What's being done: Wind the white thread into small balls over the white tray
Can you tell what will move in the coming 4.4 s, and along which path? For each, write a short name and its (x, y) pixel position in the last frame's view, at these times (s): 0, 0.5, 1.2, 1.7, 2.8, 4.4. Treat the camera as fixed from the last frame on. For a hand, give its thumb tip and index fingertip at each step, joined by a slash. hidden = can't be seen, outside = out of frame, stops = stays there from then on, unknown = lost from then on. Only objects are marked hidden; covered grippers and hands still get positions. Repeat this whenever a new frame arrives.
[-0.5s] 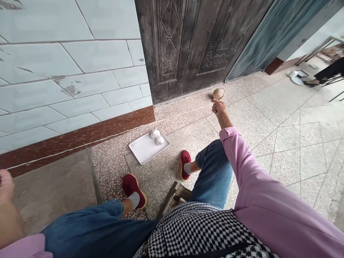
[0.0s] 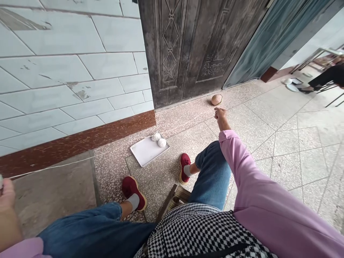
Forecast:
large ball of white thread: hidden (64, 137) (122, 115) (146, 122) (138, 116) (132, 114)
right hand: (211, 108)/(216, 108) (179, 107)/(179, 108) (122, 127)/(132, 132) (141, 102)/(151, 114) (139, 116)/(145, 121) (136, 119)/(141, 124)

